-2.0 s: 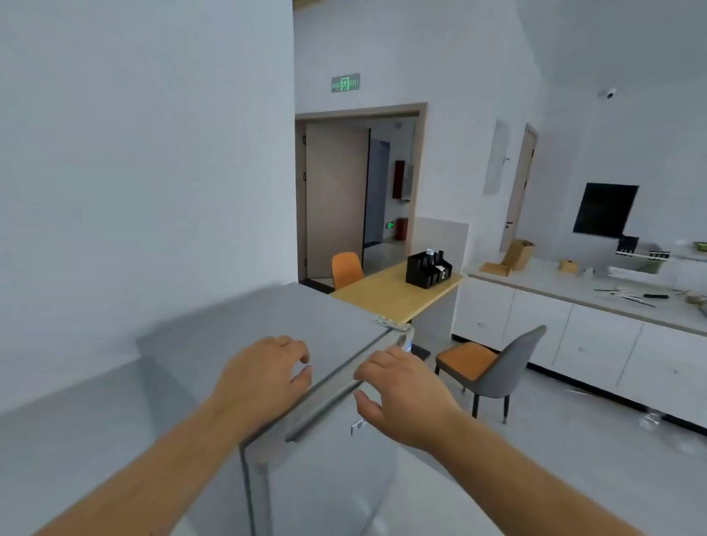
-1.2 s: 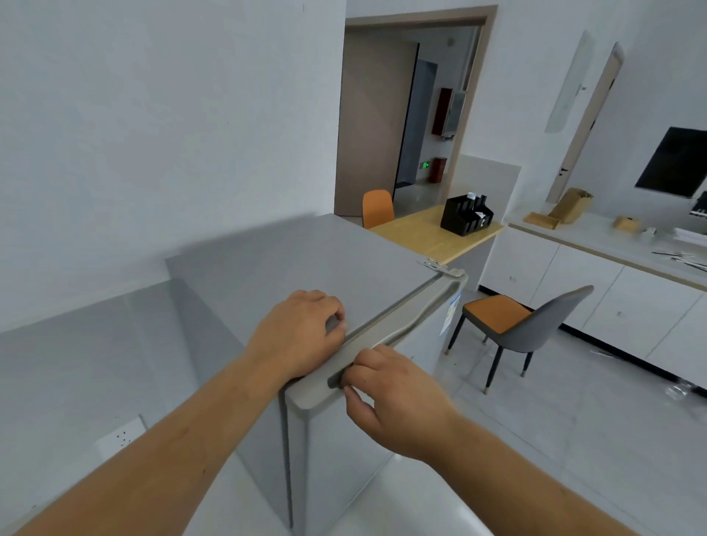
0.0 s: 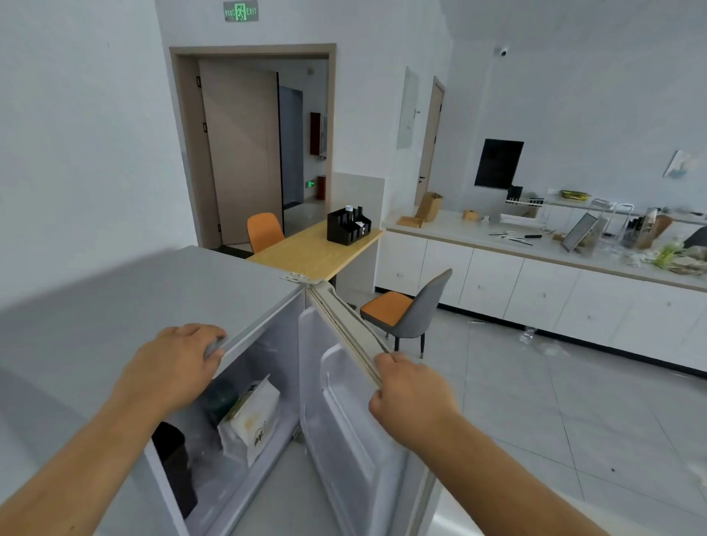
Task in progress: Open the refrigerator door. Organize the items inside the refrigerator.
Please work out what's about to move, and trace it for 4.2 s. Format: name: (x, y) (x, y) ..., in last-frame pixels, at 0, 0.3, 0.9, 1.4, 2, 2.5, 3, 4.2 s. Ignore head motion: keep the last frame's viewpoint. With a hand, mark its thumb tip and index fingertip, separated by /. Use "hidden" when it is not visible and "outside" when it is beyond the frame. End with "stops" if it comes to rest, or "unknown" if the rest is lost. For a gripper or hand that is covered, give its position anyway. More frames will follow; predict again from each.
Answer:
gray refrigerator door: (359, 420) (383, 410) (397, 390) (397, 389) (400, 390) (315, 371) stops
white bag with yellow label: (251, 420) (251, 420) (251, 420) (251, 420) (251, 420) (251, 420) (250, 413) (254, 382)
left hand: (219, 347)/(220, 333) (217, 349)/(217, 336) (213, 353)/(211, 341) (217, 349)/(214, 338) (216, 349)/(213, 338) (253, 404)/(249, 400) (254, 442)/(242, 434) (280, 406)/(276, 396)
right hand: (381, 386)/(380, 373) (422, 371)/(430, 355) (449, 346)/(456, 328) (451, 349)/(459, 327) (450, 349)/(459, 327) (431, 366)/(430, 340) (268, 414)/(281, 428) (267, 365)/(263, 366)

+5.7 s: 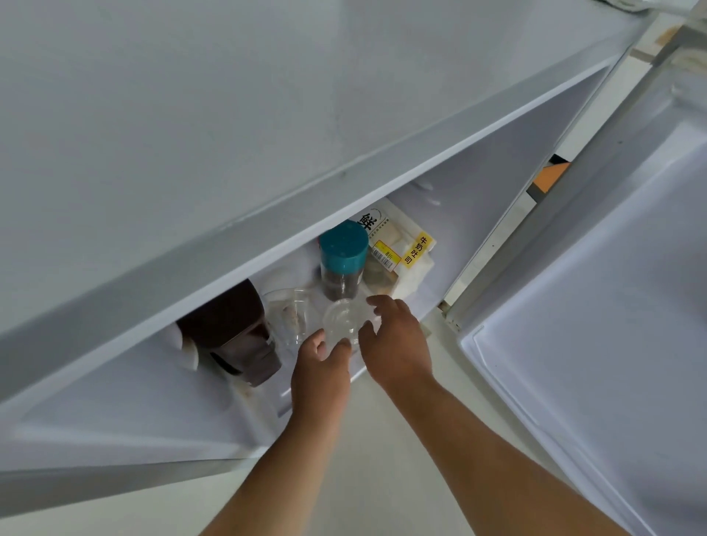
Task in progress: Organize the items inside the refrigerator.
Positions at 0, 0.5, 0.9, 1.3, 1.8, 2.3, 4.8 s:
clear plastic cup: (291, 313) (285, 311) (343, 315) (342, 309) hidden hidden hidden
dark brown lidded container: (224, 320) (224, 320) (224, 320) (224, 320) (219, 315) (251, 303) (310, 295)
dark brown lidded container: (253, 360) (253, 360) (253, 360) (253, 360) (253, 360) (253, 360) (257, 316)
left hand: (347, 338)/(333, 327) (301, 363)/(304, 345) (323, 334)/(325, 323) (343, 317)/(336, 308) (250, 333)/(297, 340) (272, 313)/(305, 318) unknown
right hand: (367, 319)/(367, 295) (278, 323)/(328, 286) (337, 333)/(352, 285) (344, 317)/(344, 280) (264, 274)/(273, 284) (274, 269)/(280, 294) (259, 351)/(238, 312)

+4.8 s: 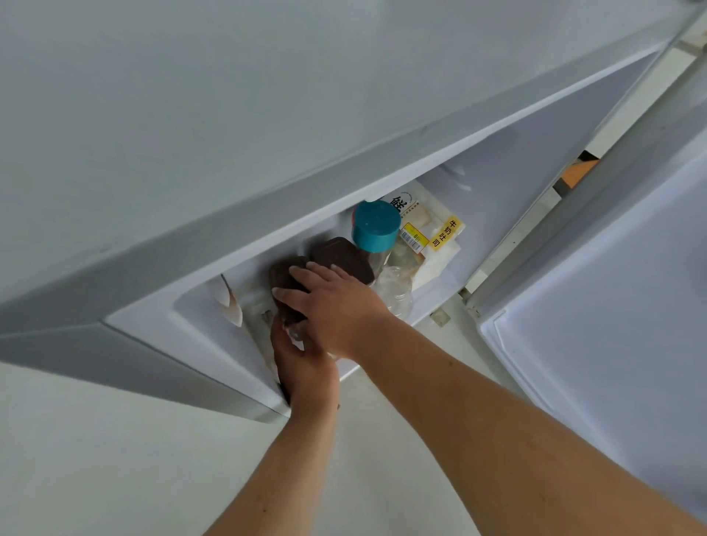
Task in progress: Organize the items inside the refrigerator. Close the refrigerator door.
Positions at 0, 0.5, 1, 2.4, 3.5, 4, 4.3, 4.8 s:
clear plastic cup: (393, 292) (393, 292) (405, 288) (546, 446) outside outside (220, 486) (214, 452)
clear plastic cup: hidden hidden (374, 310) (443, 404) outside (190, 470) (196, 433) (209, 408)
dark brown lidded container: (289, 287) (298, 299) stops
right hand: (292, 319)/(273, 282) (400, 303)/(424, 281) (391, 301)/(406, 255) (519, 456)/(547, 401) outside outside/(271, 475) (227, 504)/(238, 444) (221, 475)/(232, 426)

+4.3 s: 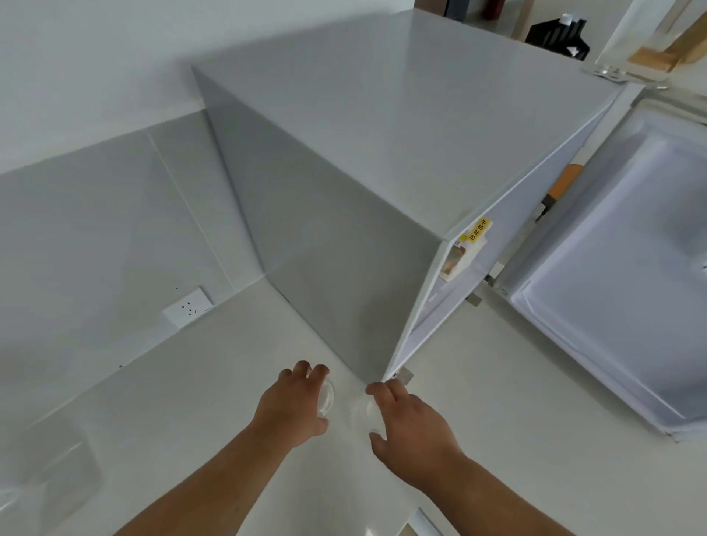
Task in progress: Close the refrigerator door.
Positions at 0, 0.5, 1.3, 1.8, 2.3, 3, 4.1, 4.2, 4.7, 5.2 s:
gray refrigerator door: (624, 271) (624, 271) (624, 271) (624, 271) (624, 271) (624, 271) (624, 271) (624, 271) (617, 288) (617, 298)
clear plastic cup: (370, 414) (347, 403) (350, 403) (359, 410) hidden hidden hidden hidden hidden hidden
left hand: (328, 419)/(323, 368) (317, 406)/(322, 360) (320, 405)/(327, 358) (333, 401)/(323, 375) (457, 414)/(428, 382) outside (698, 126)/(659, 52) (664, 137)/(626, 69) (583, 161)/(567, 126) (557, 135)/(554, 128)
right hand: (372, 431)/(369, 390) (352, 421)/(351, 386) (355, 423)/(353, 387) (383, 415)/(383, 388) (523, 417)/(508, 373) outside outside outside outside outside

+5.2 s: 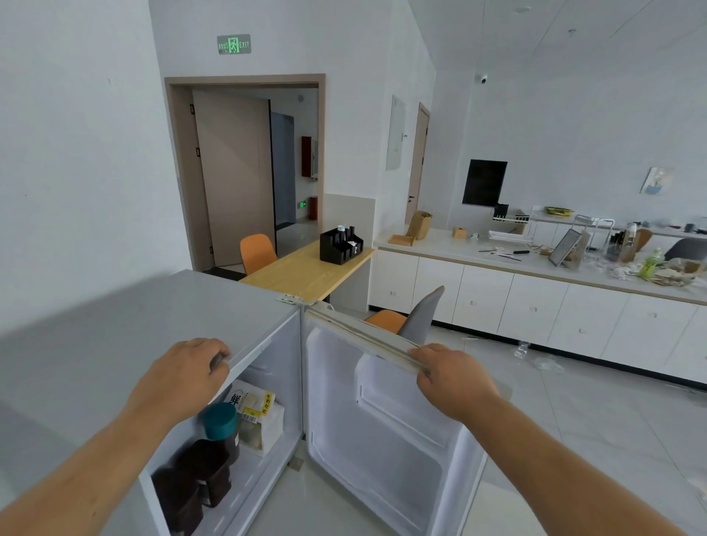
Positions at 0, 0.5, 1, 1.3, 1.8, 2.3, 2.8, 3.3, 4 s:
gray refrigerator door: (392, 418) (373, 436) (348, 436) (322, 439) (290, 440) (278, 443) (270, 446) (257, 446) (257, 444)
left hand: (221, 359)/(224, 353) (217, 356)/(223, 352) (217, 356)/(223, 351) (219, 355)/(223, 351) (219, 355)/(223, 350) (221, 356)/(224, 350) (219, 352)/(232, 346) stops
right hand: (423, 366)/(409, 348) (388, 379)/(379, 384) (347, 391)/(342, 398) (301, 395)/(315, 412) (265, 399)/(278, 409) (243, 395)/(245, 403) (231, 393)/(241, 402) (210, 386)/(224, 393) (205, 384)/(220, 378)

